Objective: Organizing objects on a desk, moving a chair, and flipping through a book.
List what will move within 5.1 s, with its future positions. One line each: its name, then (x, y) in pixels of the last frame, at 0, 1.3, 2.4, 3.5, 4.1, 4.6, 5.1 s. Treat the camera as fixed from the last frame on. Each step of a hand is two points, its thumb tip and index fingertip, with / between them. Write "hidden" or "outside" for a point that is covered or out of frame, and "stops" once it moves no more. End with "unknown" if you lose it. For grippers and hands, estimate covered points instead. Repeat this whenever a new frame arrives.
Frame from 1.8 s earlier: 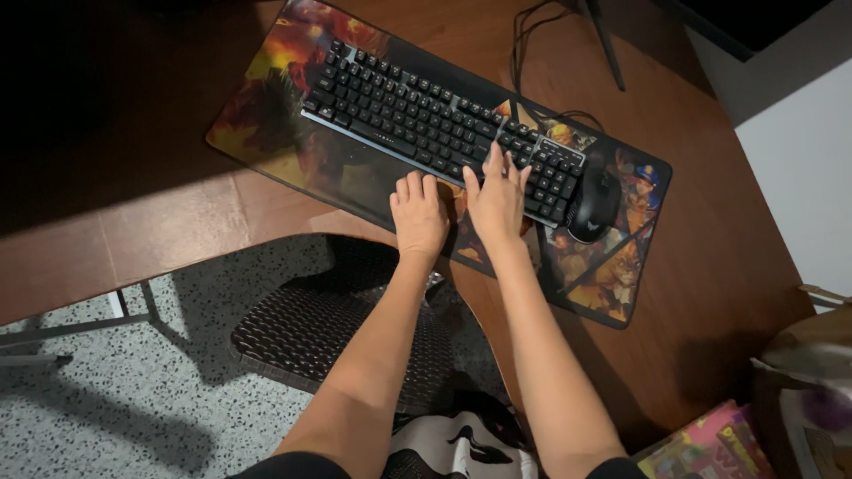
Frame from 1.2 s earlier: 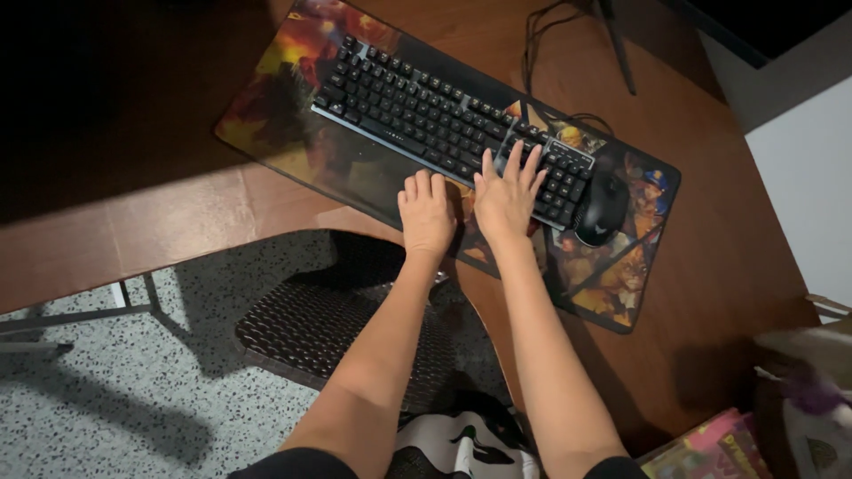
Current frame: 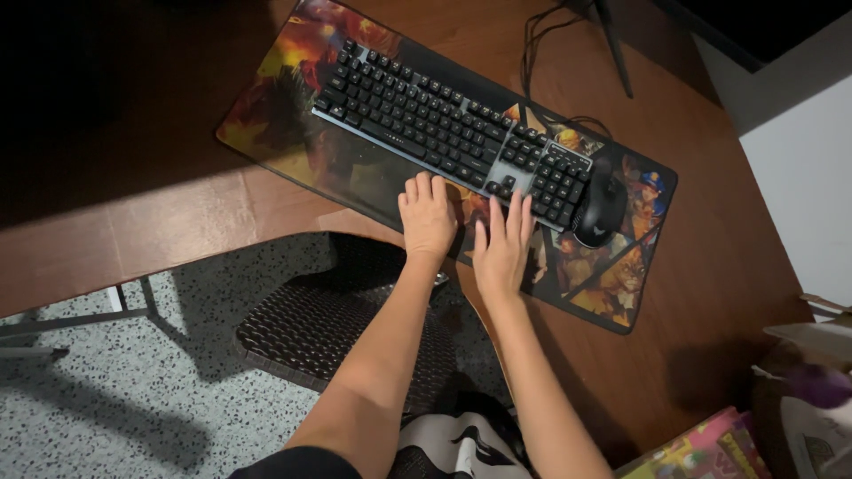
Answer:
left hand: (445, 201)/(441, 186) (401, 184)/(376, 154) (364, 189)/(357, 154) (397, 195)/(380, 156) (401, 199)/(378, 154) (396, 194)/(378, 155) (394, 201)/(375, 165)
right hand: (479, 223)/(495, 197) (481, 239)/(505, 212) (443, 228)/(449, 213) (449, 228)/(457, 214) (450, 223)/(457, 209) (449, 225)/(458, 211) (446, 234)/(459, 212)

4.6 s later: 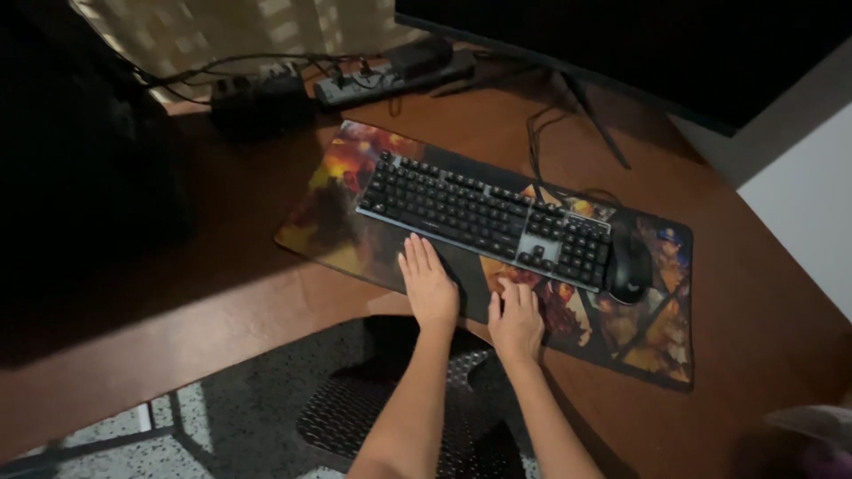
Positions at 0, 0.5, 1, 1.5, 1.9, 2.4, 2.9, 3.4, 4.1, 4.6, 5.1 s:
left hand: (439, 272)/(421, 239) (439, 278)/(420, 247) (447, 277)/(423, 248) (455, 272)/(423, 248) (457, 285)/(435, 254) (400, 289)/(375, 260) (369, 278)/(352, 250) (332, 280)/(314, 251) (190, 327)/(173, 298) (165, 345)/(146, 317) (63, 398)/(40, 370)
right hand: (495, 294)/(501, 280) (494, 303)/(503, 281) (498, 307)/(506, 285) (500, 303)/(509, 282) (497, 302)/(510, 279) (492, 323)/(507, 289) (440, 315)/(477, 279) (378, 287)/(418, 253) (218, 320)/(245, 279) (188, 337)/(210, 294) (128, 373)/(151, 324)

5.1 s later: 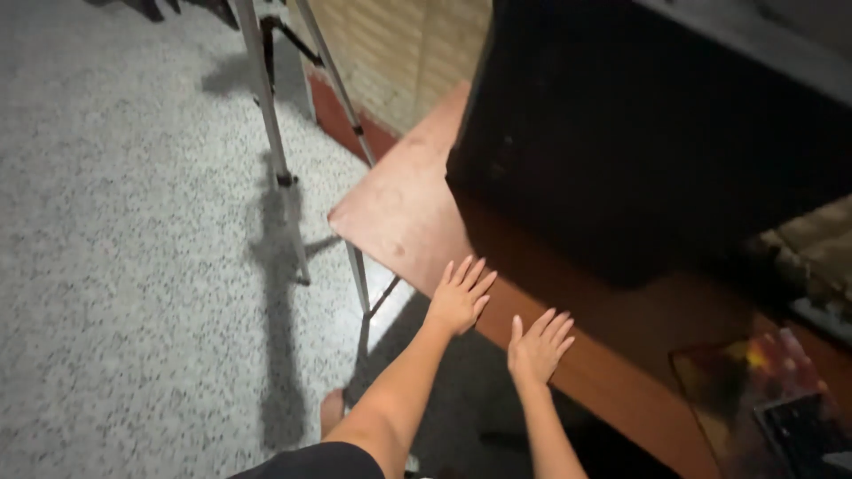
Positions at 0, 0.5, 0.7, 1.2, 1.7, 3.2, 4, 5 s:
left hand: (489, 296)/(494, 269) (431, 247)/(438, 223) (415, 235)/(421, 211) (375, 195)/(373, 174) (373, 190)/(369, 165) outside outside (478, 9)/outside
right hand: (517, 317)/(556, 306) (450, 280)/(488, 270) (424, 260)/(462, 250) (375, 229)/(401, 209) (383, 222)/(416, 207) outside outside (472, 53)/(477, 35)

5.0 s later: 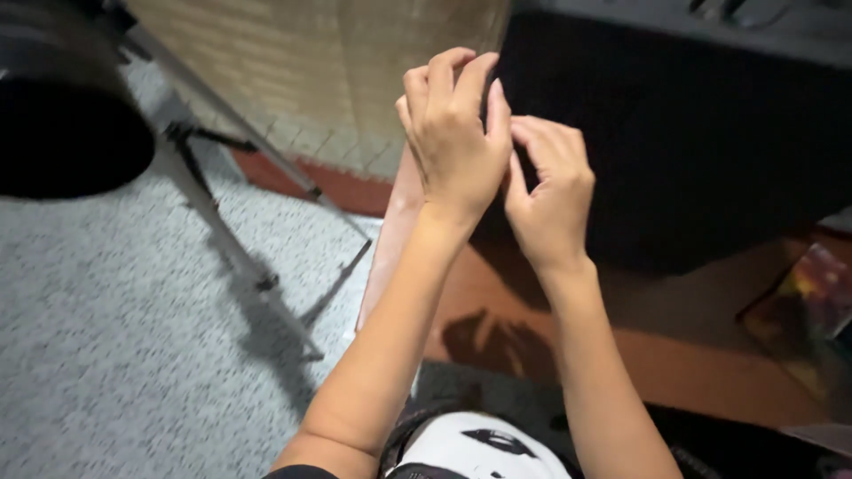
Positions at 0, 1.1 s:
left hand: (498, 87)/(493, 54) (431, 284)/(422, 260)
right hand: (507, 147)/(510, 124) (447, 323)/(464, 291)

